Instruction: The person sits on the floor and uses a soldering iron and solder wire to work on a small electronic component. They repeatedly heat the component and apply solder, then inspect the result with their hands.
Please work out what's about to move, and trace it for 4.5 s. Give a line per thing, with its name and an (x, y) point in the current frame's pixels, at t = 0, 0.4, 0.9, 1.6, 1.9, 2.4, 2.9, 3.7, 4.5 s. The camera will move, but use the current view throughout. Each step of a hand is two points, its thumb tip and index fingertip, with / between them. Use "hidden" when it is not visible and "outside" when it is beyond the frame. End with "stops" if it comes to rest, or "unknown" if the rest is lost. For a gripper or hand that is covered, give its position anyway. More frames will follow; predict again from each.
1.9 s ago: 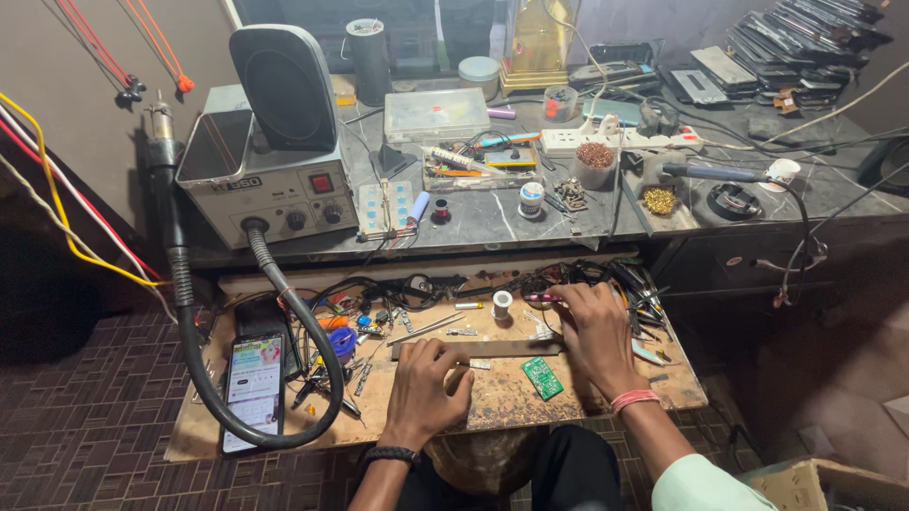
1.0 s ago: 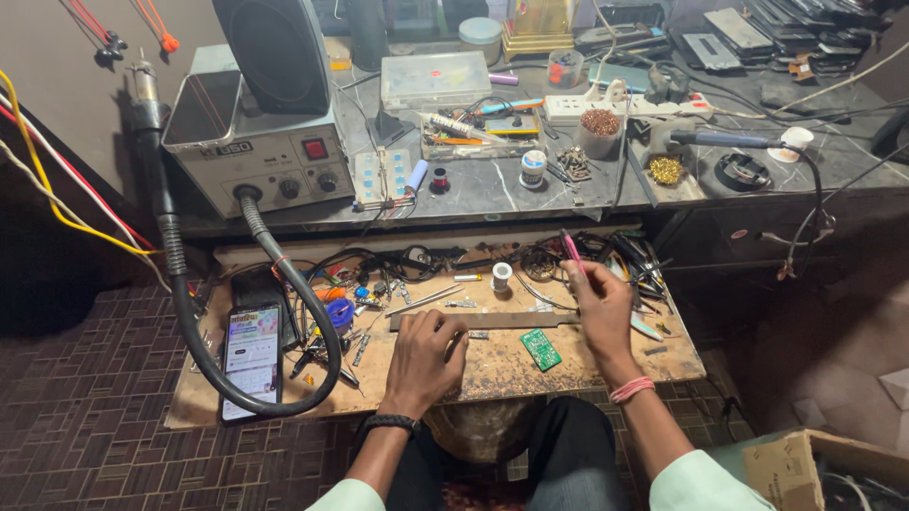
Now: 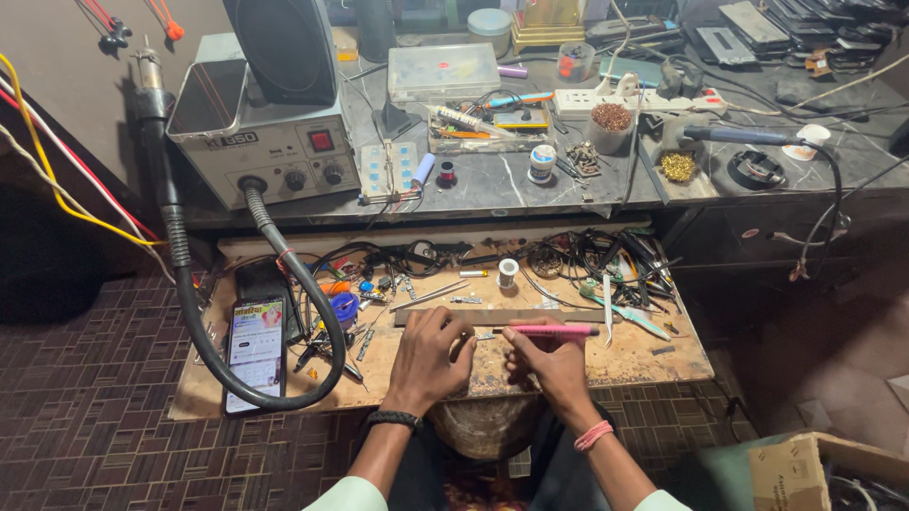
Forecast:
pink utility knife: (551, 329) (547, 335) (535, 343) stops
right hand: (508, 330)/(512, 331) (508, 329)/(509, 325) (501, 338)/(507, 342) (500, 341)/(506, 346) (498, 342)/(499, 339) stops

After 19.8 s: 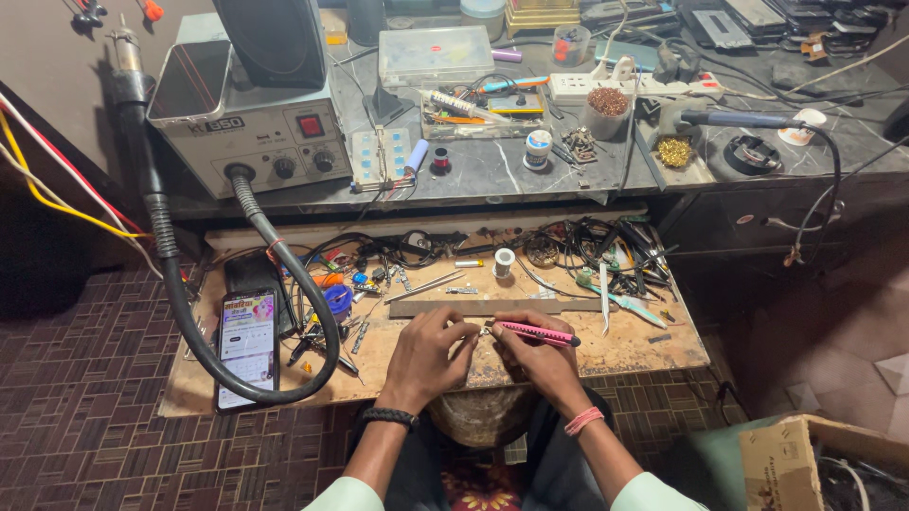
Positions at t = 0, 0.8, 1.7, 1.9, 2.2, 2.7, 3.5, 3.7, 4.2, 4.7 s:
pink utility knife: (535, 332) (538, 332) (536, 333) (536, 332) (534, 332) (533, 334) (534, 335) (537, 335) (551, 317) (546, 311)
left hand: (471, 341)/(473, 332) (472, 338)/(467, 332) (472, 337)/(468, 332) (472, 337)/(468, 332) (472, 338)/(468, 331) (473, 337)/(467, 333) (473, 337)/(467, 333) (473, 338)/(467, 332) (467, 340)/(466, 314) (467, 339)/(464, 334)
right hand: (497, 328)/(496, 321) (498, 329)/(498, 326) (498, 332)/(498, 330) (497, 331)/(496, 328) (493, 332)/(493, 328) (493, 332)/(492, 329) (495, 334)/(495, 331) (494, 335)/(496, 333) (506, 316)/(507, 327) (508, 314)/(512, 335)

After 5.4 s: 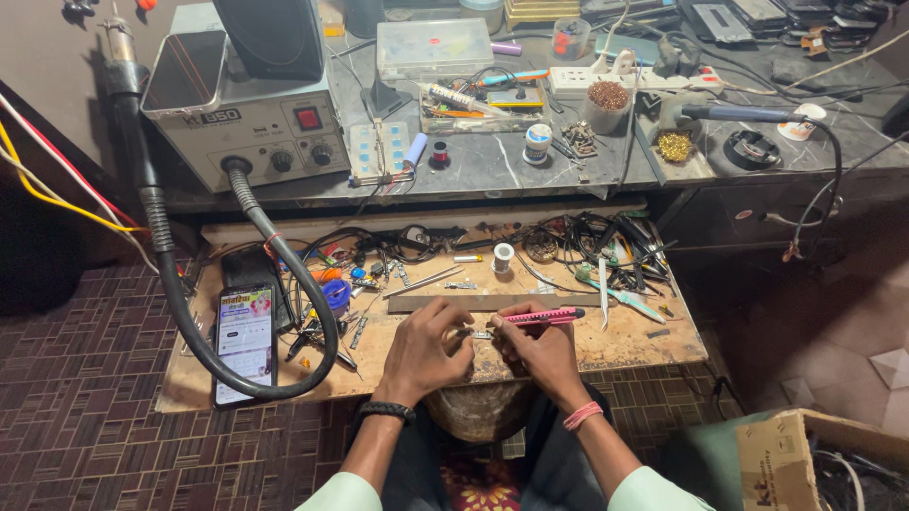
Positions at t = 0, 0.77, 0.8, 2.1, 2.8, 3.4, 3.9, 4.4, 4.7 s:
pink utility knife: (541, 317) (539, 318) (539, 318) (531, 281) (494, 293) (496, 303) stops
blue-handled soldering iron: (737, 112) (737, 112) (737, 112) (737, 112) (737, 112) (742, 114) (758, 112) (644, 293) (603, 319)
left hand: (467, 339)/(466, 324) (473, 339)/(466, 333) (473, 338)/(466, 333) (471, 334)/(467, 328) (471, 335)/(468, 331) (473, 333)/(468, 328) (471, 332)/(467, 329) (468, 332)/(468, 326) (471, 320)/(469, 315)
right hand: (497, 321)/(502, 322) (497, 324)/(500, 326) (497, 324)/(500, 326) (505, 298)/(512, 294) (514, 314)/(527, 293) (726, 113)/(766, 106) (741, 101)/(743, 111) (647, 277)/(633, 257) (580, 296)/(574, 291)

